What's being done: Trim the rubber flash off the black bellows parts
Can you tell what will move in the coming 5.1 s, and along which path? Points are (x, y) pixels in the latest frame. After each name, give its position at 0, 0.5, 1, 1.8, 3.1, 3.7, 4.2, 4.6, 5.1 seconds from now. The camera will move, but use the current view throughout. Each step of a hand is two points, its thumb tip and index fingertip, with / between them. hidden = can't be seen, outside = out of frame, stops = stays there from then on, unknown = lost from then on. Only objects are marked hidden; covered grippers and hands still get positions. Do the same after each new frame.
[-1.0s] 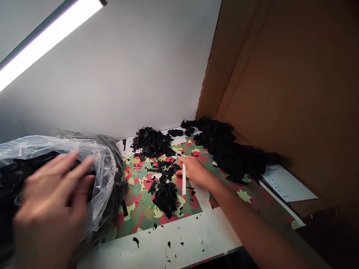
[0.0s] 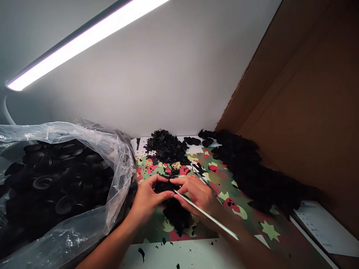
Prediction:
white stick-shaped trimming tool: (205, 214) (195, 211) (206, 192) (187, 217) (197, 186) (189, 202) (189, 204) (179, 205) (195, 178)
black rubber bellows: (163, 187) (163, 189) (164, 181) (168, 192) (169, 183) (171, 177) (169, 185) (164, 192) (174, 185)
left hand: (176, 192)/(169, 184) (175, 192)/(168, 187) (169, 184)/(166, 173) (182, 195)/(176, 188) (176, 189)/(170, 180) (175, 185)/(167, 169) (176, 194)/(169, 179) (176, 192)/(173, 191) (181, 191)/(175, 192)
right hand: (177, 195)/(177, 198) (179, 182)/(175, 185) (187, 176)/(180, 175) (180, 185)/(179, 194) (176, 179)/(179, 191) (175, 183)/(173, 186) (175, 184)/(174, 178) (171, 189)/(168, 189) (183, 171)/(184, 176)

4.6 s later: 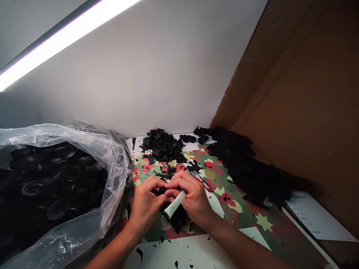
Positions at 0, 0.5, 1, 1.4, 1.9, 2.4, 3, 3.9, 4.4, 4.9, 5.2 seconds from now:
white stick-shaped trimming tool: (175, 204) (191, 176) (182, 174) (195, 183) (207, 177) (207, 176) (198, 182) (209, 188) (199, 235) (190, 165) (175, 188)
black rubber bellows: (161, 191) (171, 184) (161, 184) (165, 183) (161, 180) (160, 180) (169, 186) (165, 183) (151, 180) hidden hidden
left hand: (172, 191)/(170, 190) (176, 190)/(171, 191) (168, 187)/(162, 183) (170, 187)/(164, 181) (156, 176)/(159, 173) (156, 176)/(159, 172) (175, 192)/(164, 170) (160, 178)/(164, 173) (147, 180)/(147, 171) (81, 176)/(79, 164) (159, 221)/(178, 219)
right hand: (167, 188)/(164, 189) (179, 170)/(179, 175) (175, 170)/(179, 181) (171, 178)/(175, 190) (190, 164)/(192, 183) (190, 165)/(188, 181) (177, 183)/(177, 188) (178, 183)/(174, 181) (169, 207)/(164, 207) (181, 172)/(184, 177) (174, 205)/(168, 186)

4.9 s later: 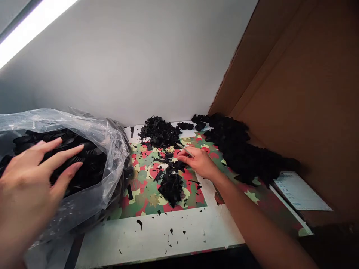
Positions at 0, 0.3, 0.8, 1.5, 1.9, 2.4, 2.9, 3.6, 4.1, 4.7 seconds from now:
white stick-shaped trimming tool: (184, 149) (170, 171) (181, 153) (186, 160) (208, 171) (194, 185) (187, 164) (192, 178) (191, 181) (176, 182)
black rubber bellows: (171, 188) (171, 188) (175, 179) (164, 165) (160, 165) (156, 166) (162, 167) (157, 163) (158, 166) (161, 170)
left hand: (78, 158)/(76, 148) (154, 197)/(172, 195) (174, 182)/(175, 174) (166, 172)/(159, 164) (164, 170)/(154, 162) (161, 170)/(153, 163) (165, 172)/(160, 166) (161, 167)/(152, 153) (163, 169)/(154, 152) (170, 175)/(166, 164)
right hand: (175, 156)/(179, 161) (169, 185)/(164, 170) (175, 163)/(175, 165) (169, 163)/(172, 169) (184, 160)/(170, 162) (168, 174)/(171, 179) (180, 151)/(175, 152) (169, 166)/(169, 172) (176, 160)/(166, 156) (167, 166)/(166, 173)

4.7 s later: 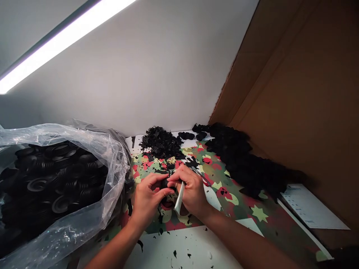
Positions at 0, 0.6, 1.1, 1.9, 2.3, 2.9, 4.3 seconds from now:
white stick-shaped trimming tool: (179, 197) (195, 164) (198, 168) (186, 203) (178, 205) (196, 164) (178, 209)
black rubber bellows: (164, 183) (179, 191) (166, 184) (161, 181) (165, 184) (161, 184) (159, 190)
thin dark blade tool: hidden hidden (192, 162) (192, 162) (192, 162) (195, 167) (169, 184)
left hand: (174, 188)/(169, 177) (183, 200)/(189, 197) (168, 182)/(166, 179) (171, 185)/(167, 176) (174, 188)/(171, 180) (158, 175)/(164, 176) (159, 180)/(167, 186)
right hand: (170, 178)/(169, 186) (178, 163)/(179, 170) (178, 164)/(177, 168) (173, 180)/(167, 180) (180, 175)/(174, 180) (198, 172)/(201, 172) (174, 192)/(164, 178)

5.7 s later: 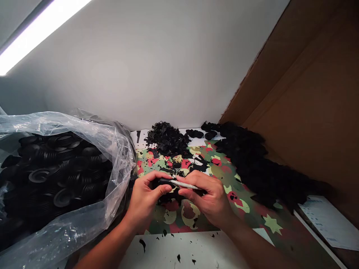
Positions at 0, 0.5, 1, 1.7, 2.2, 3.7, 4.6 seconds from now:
white stick-shaped trimming tool: (184, 185) (182, 186) (184, 187) (191, 184) (186, 190) (191, 166) (182, 175)
black rubber bellows: (160, 185) (160, 188) (160, 188) (159, 187) (160, 189) (163, 185) (173, 176)
thin dark blade tool: (190, 191) (190, 191) (190, 192) (198, 190) (194, 194) (195, 173) (205, 174)
left hand: (174, 185)/(171, 180) (175, 186)/(173, 186) (175, 187)/(170, 190) (175, 188)/(170, 190) (177, 190)/(173, 192) (176, 187)/(173, 183) (173, 179)/(169, 167)
right hand: (180, 191)/(175, 185) (179, 190)/(174, 185) (178, 191)/(181, 201) (182, 190)/(180, 192) (180, 195)/(174, 189) (185, 172)/(186, 174) (171, 181)/(181, 190)

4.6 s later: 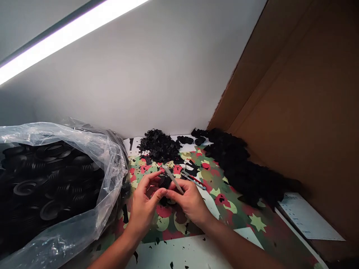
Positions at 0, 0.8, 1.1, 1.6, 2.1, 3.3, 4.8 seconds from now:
white stick-shaped trimming tool: (173, 180) (180, 191) (180, 188) (177, 183) (200, 160) (188, 170) (209, 198)
black rubber bellows: (164, 182) (163, 187) (162, 189) (162, 190) (180, 208) (163, 186) (164, 187)
left hand: (164, 185)/(161, 173) (172, 192)/(168, 175) (172, 194)/(168, 182) (169, 193)/(164, 186) (180, 206)/(182, 202) (167, 191)/(163, 179) (164, 188)/(164, 191)
right hand: (162, 187)/(173, 196) (169, 186)/(162, 184) (169, 185)/(166, 194) (174, 185)/(173, 190) (184, 165)/(183, 174) (172, 176)/(177, 186) (174, 192)/(172, 190)

